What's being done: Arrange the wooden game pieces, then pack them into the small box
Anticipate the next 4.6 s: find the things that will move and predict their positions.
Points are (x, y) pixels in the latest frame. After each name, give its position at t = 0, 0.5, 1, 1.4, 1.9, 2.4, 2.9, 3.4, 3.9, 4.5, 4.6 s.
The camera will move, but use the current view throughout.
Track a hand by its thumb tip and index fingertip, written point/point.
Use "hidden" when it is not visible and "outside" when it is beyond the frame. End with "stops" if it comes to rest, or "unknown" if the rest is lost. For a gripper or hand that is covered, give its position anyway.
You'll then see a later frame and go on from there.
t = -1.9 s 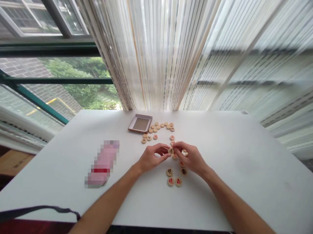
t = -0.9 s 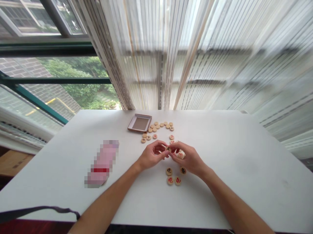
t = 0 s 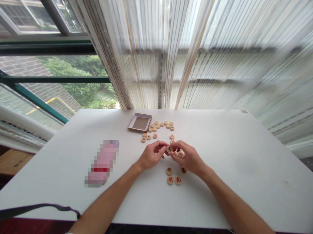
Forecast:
round wooden piece with black character: (170, 150) (170, 147) (170, 151) (173, 155) (173, 163) stops
left hand: (167, 148)/(169, 146) (169, 151)/(169, 145) (172, 155)/(173, 149) (173, 160)/(174, 154) (174, 166)/(172, 162) (175, 165)/(172, 162) (175, 165)/(172, 162) (175, 164)/(173, 161) (174, 162)/(172, 159) (144, 136)/(145, 134) (144, 137)/(147, 134)
right hand: (172, 153)/(170, 149) (173, 151)/(169, 147) (172, 149)/(172, 150) (182, 140)/(180, 142) (193, 130)/(191, 132) stops

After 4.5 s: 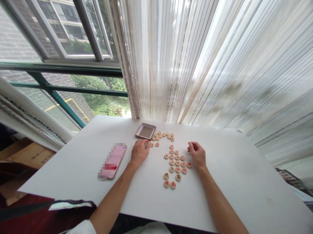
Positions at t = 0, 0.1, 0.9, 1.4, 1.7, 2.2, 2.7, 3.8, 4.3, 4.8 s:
round wooden piece with red character: (147, 142) (147, 142) (153, 140) (169, 154) (169, 155) (183, 148) (177, 150) (169, 156) (169, 157) (169, 160)
left hand: (148, 144)/(149, 142) (148, 144)/(150, 142) (153, 142)/(155, 139) (166, 154)/(170, 151) (169, 157)/(171, 154) (152, 146)/(153, 143) (156, 148)/(157, 147) (169, 159)/(169, 154) (170, 160)/(171, 154) (170, 164)/(172, 158)
right hand: (189, 142)/(189, 144) (190, 143)/(189, 144) (186, 143)/(185, 144) (172, 158)/(171, 151) (171, 159)/(168, 153) (184, 151)/(184, 146) (178, 154)/(177, 148) (172, 160)/(170, 153) (172, 159)/(171, 155) (170, 161)/(171, 160)

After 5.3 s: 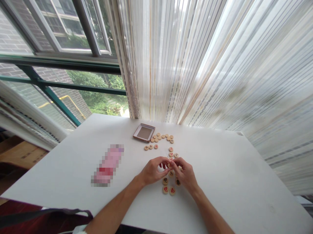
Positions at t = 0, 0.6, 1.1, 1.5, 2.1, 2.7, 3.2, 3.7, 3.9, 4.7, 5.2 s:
left hand: (170, 170)/(171, 163) (169, 166)/(170, 159) (169, 164)/(168, 159) (169, 165)/(166, 162) (167, 163)/(169, 159) (170, 166)/(171, 160) (169, 167)/(171, 160) (168, 164)/(170, 158) (169, 164)/(169, 160) (169, 166)/(170, 159) (170, 170)/(172, 162)
right hand: (172, 163)/(171, 164) (172, 164)/(170, 160) (170, 167)/(169, 161) (169, 169)/(167, 163) (170, 166)/(170, 161) (171, 164)/(171, 162) (174, 163)/(171, 161) (172, 164)/(171, 160) (171, 165)/(170, 161) stops

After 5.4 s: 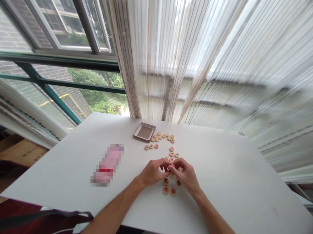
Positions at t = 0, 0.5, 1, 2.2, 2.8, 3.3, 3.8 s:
round wooden piece with red character: (170, 168) (168, 163) (166, 147) stops
left hand: (170, 172)/(172, 166) (168, 166)/(169, 160) (167, 150)/(167, 146) stops
right hand: (170, 166)/(173, 166) (176, 161)/(174, 159) (197, 149)/(195, 147) stops

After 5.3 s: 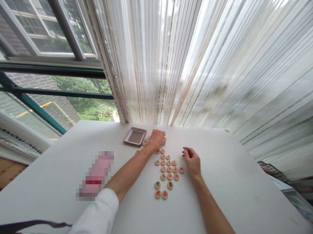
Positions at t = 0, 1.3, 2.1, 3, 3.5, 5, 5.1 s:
round wooden game piece: hidden (154, 152) hidden (155, 144) stops
round wooden piece with black character: (160, 141) (160, 141) (160, 141) (157, 137) (159, 157) (159, 165) (159, 165)
left hand: (168, 136)/(167, 133) (152, 154)/(153, 150) (158, 145)/(159, 143) (160, 138)/(162, 135) (157, 158)/(160, 154) (159, 168)/(159, 163) (159, 168)/(160, 162)
right hand: (185, 150)/(183, 149) (180, 155)/(178, 152) (181, 153)/(179, 150) (180, 153)/(178, 151) (163, 162)/(161, 153) (161, 169)/(159, 163) (162, 169)/(159, 163)

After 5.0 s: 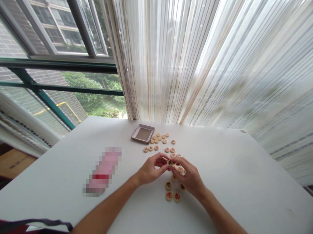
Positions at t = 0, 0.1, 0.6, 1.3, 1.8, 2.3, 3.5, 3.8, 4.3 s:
round wooden piece with black character: (170, 163) (170, 163) (171, 161) (174, 158) (171, 161) (172, 166) (166, 154) (166, 157) (167, 160)
left hand: (170, 166)/(170, 161) (170, 166)/(171, 160) (170, 167)/(171, 159) (167, 162)/(168, 155) (171, 167)/(171, 160) (171, 171)/(173, 161) (165, 156)/(166, 151) (167, 160)/(165, 155) (167, 159)/(168, 157)
right hand: (173, 167)/(171, 161) (173, 168)/(171, 161) (174, 166)/(172, 160) (176, 161)/(173, 155) (173, 165)/(172, 162) (174, 164)/(172, 162) (184, 159)/(181, 154) (181, 162)/(177, 156) (180, 162)/(177, 157)

